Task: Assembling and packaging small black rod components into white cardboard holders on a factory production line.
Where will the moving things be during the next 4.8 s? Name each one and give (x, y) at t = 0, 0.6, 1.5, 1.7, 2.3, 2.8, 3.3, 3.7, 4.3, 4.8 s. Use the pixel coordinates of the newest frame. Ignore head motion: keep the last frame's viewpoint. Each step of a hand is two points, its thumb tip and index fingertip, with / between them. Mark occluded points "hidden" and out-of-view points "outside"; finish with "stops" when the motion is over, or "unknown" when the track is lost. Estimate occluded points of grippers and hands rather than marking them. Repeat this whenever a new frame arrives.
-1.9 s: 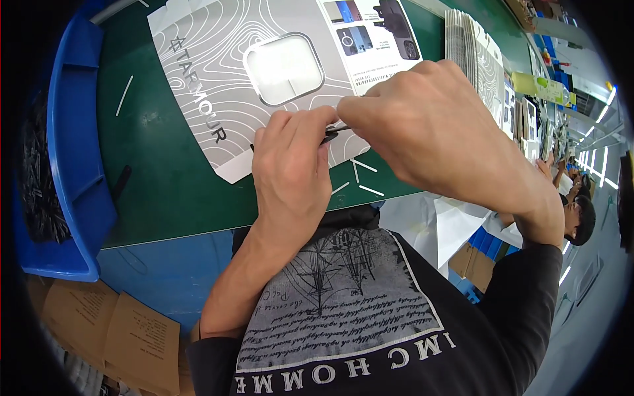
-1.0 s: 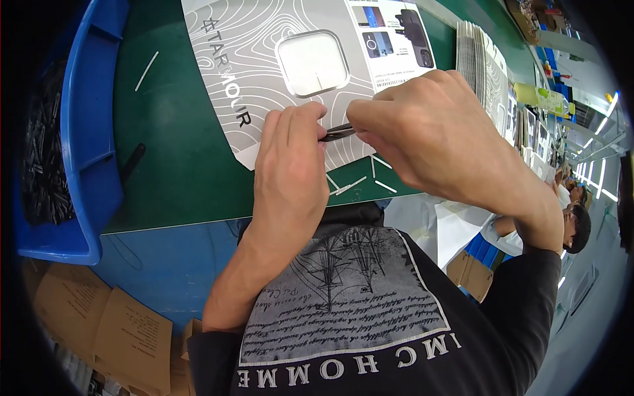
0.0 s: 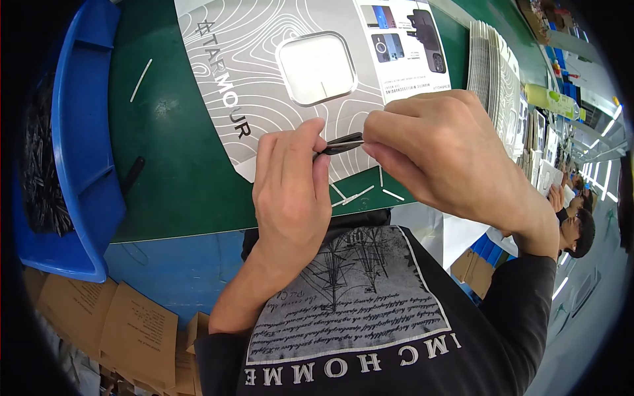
black plastic hang tab: (340, 145) (357, 141) (357, 142) (361, 141) (360, 141) (360, 142) (344, 146) (347, 144) (350, 146) (358, 145)
thin metal tool: (352, 143) (382, 137) (373, 146) (371, 144) (385, 137) (371, 139) (396, 130) (361, 146) (382, 137) (377, 143)
left hand: (321, 165)/(326, 123) (346, 156)/(359, 120) (338, 151)/(360, 124) (342, 145)/(365, 119) (345, 151)/(362, 121) (347, 153)/(364, 124) (322, 166)/(335, 128) (326, 163)/(334, 129) (334, 166)/(342, 133) (340, 163)/(353, 135)
right hand: (396, 145)/(403, 143) (421, 144)/(430, 141) (418, 157)/(420, 163) (410, 155)/(413, 161) (421, 141)/(428, 144) (422, 141)/(427, 142) (438, 142)/(442, 143) (410, 148)/(416, 151) (415, 143)/(424, 149) (425, 149)/(426, 148)

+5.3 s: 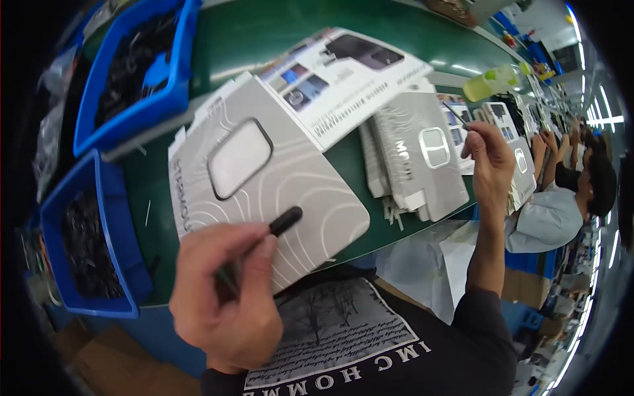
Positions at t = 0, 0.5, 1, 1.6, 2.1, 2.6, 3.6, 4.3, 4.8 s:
grey patterned flat cardboard box: (272, 148) (370, 19) stops
black plastic hang tab: (283, 222) (375, 40) (375, 40) (375, 40) (375, 40) hidden hidden hidden hidden
thin metal tool: (459, 118) hidden hidden (365, 41) (140, 87) (122, 27) (312, 179) (301, 240) (303, 239)
grey patterned flat cardboard box: (432, 147) (401, 140) (409, 136) (286, 170) (279, 178) (272, 178) (251, 164) (238, 174) (232, 175)
black plastic hang tab: hidden hidden hidden hidden hidden (150, 50) (280, 204) (270, 210) (272, 212)
left hand: (269, 242)/(260, 226) (358, 108)/(350, 74) (378, 173)/(355, 121) (308, 258)/(302, 241) (303, 256)/(301, 243) (294, 253)/(295, 246) (271, 225)/(271, 212) stops
right hand: (466, 130)/(463, 124) (469, 128)/(467, 129) (479, 127)/(476, 136) (365, 58)/(369, 62) (151, 74)/(145, 77) (136, 42)/(141, 46) (296, 198)/(301, 180) (293, 189)/(281, 194) (298, 192)/(287, 198)

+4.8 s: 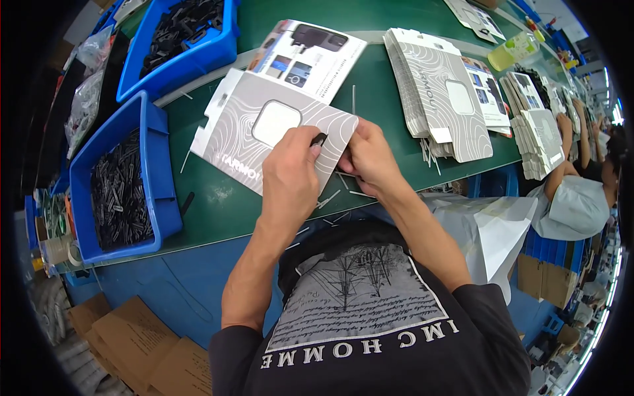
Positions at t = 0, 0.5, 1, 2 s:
thin metal tool: (346, 174) (140, 180) (136, 176) (324, 133)
grey patterned flat cardboard box: (280, 112) (279, 136) (278, 147) (281, 129)
black plastic hang tab: (318, 140) hidden hidden (304, 176)
left hand: (315, 151)/(320, 139) (330, 161)/(326, 152) (331, 159)/(327, 153) (306, 183)/(295, 151)
right hand: (343, 127)/(333, 133) (152, 161)/(149, 160) (152, 153)/(152, 153) (324, 166)/(321, 164)

